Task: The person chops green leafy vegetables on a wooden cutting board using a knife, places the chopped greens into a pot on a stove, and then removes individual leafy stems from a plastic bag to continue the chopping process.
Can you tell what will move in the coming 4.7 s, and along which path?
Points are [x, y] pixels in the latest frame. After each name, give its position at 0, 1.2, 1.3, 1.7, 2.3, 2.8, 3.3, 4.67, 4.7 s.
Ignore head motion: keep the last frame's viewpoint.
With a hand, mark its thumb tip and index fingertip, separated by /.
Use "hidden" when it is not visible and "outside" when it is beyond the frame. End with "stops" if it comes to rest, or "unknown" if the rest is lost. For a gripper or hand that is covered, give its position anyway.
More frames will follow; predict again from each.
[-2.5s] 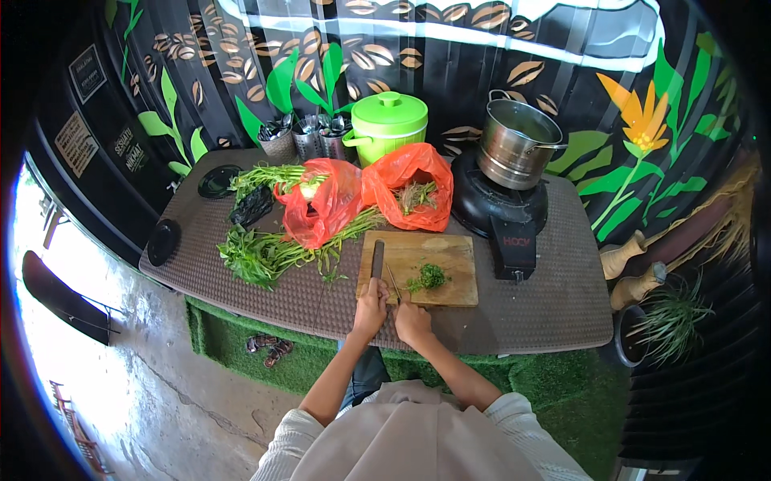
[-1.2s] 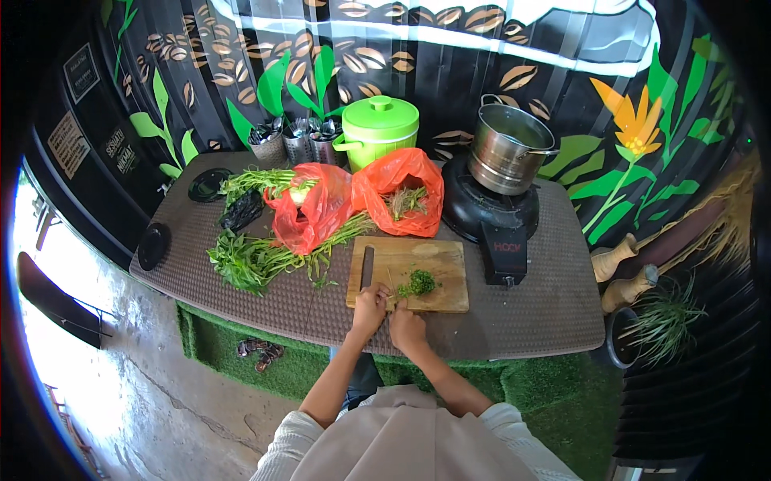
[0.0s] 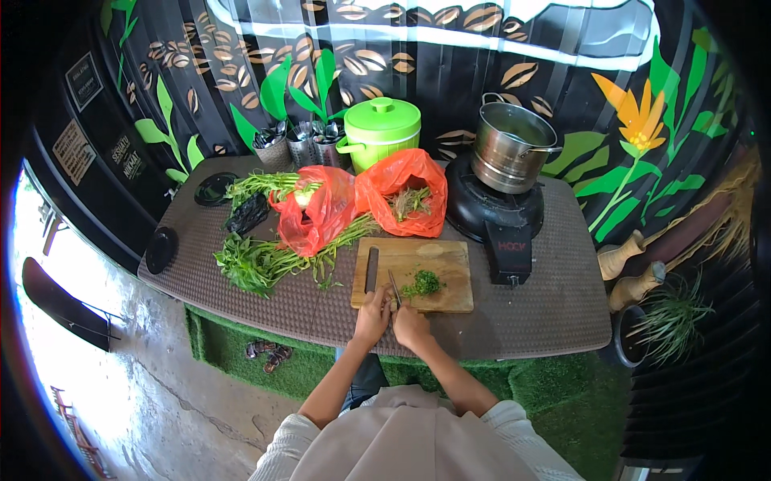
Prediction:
kitchen knife with black handle: [395, 291] [392, 291] [392, 287] [392, 290] [389, 290] [414, 289] [421, 289] [432, 282] [436, 281]
left hand: [386, 305]/[389, 289] [381, 303]/[378, 284] [384, 303]/[381, 285] [384, 304]/[383, 290] [385, 304]/[379, 300] [401, 289]/[398, 288] [415, 281]/[410, 263] [401, 263]/[399, 259] [398, 264]/[394, 259]
right hand: [396, 313]/[405, 308] [394, 314]/[404, 307] [394, 310]/[404, 306] [392, 312]/[402, 307] [390, 317]/[400, 310] [419, 309]/[427, 307] [438, 310]/[443, 297] [436, 302]/[442, 309] [438, 300]/[443, 310]

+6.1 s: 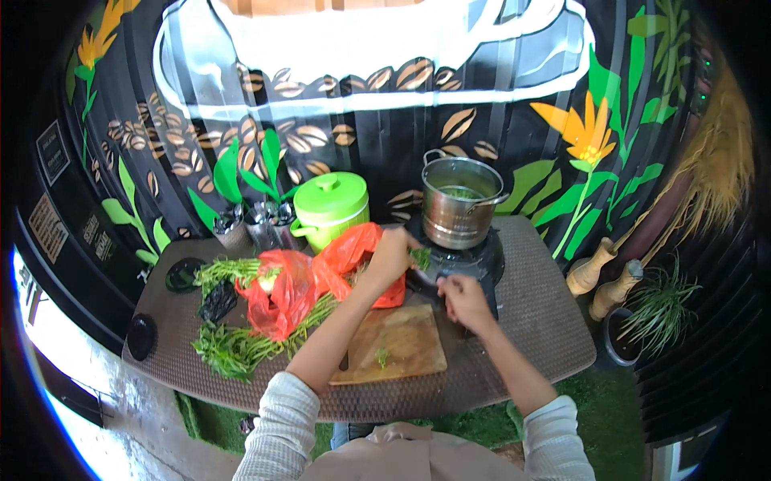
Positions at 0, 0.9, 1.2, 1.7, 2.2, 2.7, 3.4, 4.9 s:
kitchen knife with black handle: [429, 281] [485, 181] [478, 177] [477, 176] [483, 182] [474, 176] [466, 194] [411, 352]
pile of chopped greens: [419, 257] [460, 193] stops
left hand: [413, 262]/[420, 246] [473, 175]/[467, 170] [466, 177]/[456, 170] [465, 174]/[458, 165] [460, 182]/[455, 181] [471, 186]/[468, 184] [442, 192]/[439, 187] [376, 359]/[382, 349]
right hand: [441, 280]/[444, 297] [494, 188]/[494, 203] [487, 183]/[484, 198] [485, 183]/[482, 198] [489, 191]/[485, 205] [479, 188]/[473, 200] [472, 211]/[472, 226] [427, 364]/[431, 359]

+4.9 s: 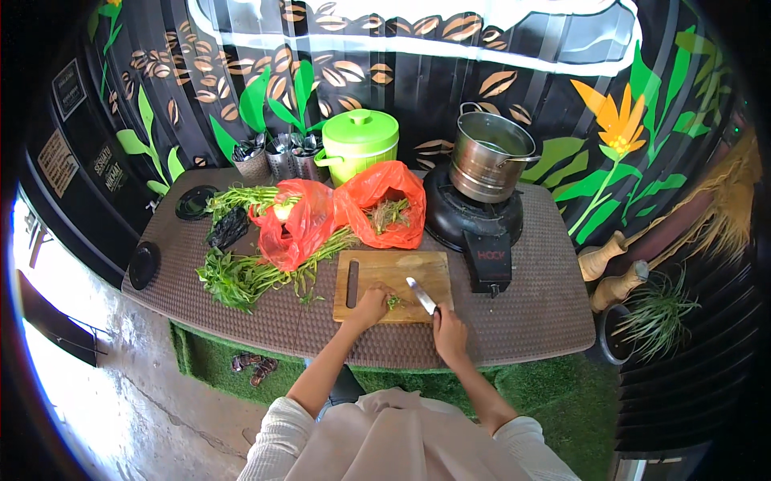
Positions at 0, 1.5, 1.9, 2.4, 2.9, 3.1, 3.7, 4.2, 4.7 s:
kitchen knife with black handle: [423, 298] [507, 141] [513, 138] [512, 133] [512, 150] [456, 216] [405, 314] [395, 318] [402, 303]
left hand: [386, 301]/[393, 292] [489, 134]/[498, 124] [500, 129]/[500, 124] [498, 126]/[486, 119] [479, 138]/[481, 132] [419, 185]/[421, 181] [361, 314]/[360, 312] [382, 310]/[380, 307] [382, 291]/[380, 289]
right hand: [437, 314]/[441, 309] [506, 146]/[515, 147] [517, 147]/[526, 147] [517, 146]/[521, 150] [517, 174]/[520, 174] [474, 239]/[475, 231] [417, 327]/[423, 325] [409, 329]/[413, 331] [415, 319]/[417, 320]

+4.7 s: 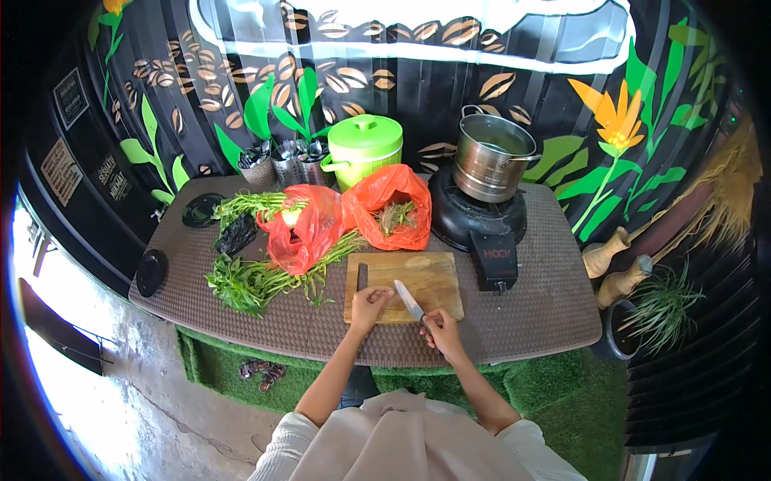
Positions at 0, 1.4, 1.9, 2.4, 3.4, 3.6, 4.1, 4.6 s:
kitchen knife with black handle: [411, 304] [508, 131] [465, 174] [416, 280] [404, 295] [395, 287] [361, 274] [330, 266]
single long leafy stem: hidden hidden hidden hidden hidden hidden [306, 251] [275, 193]
left hand: [391, 293]/[389, 291] [490, 122]/[489, 114] [446, 176]/[442, 178] [310, 270]/[311, 272] [329, 257]/[326, 251] [327, 256]/[325, 251] [314, 252]/[316, 250] [275, 194]/[277, 195]
right hand: [424, 319]/[427, 320] [514, 148]/[519, 143] [477, 196]/[484, 189] [426, 295]/[431, 291] [413, 310]/[417, 307] [405, 304]/[409, 302] [372, 287]/[376, 284] [337, 275]/[344, 270]

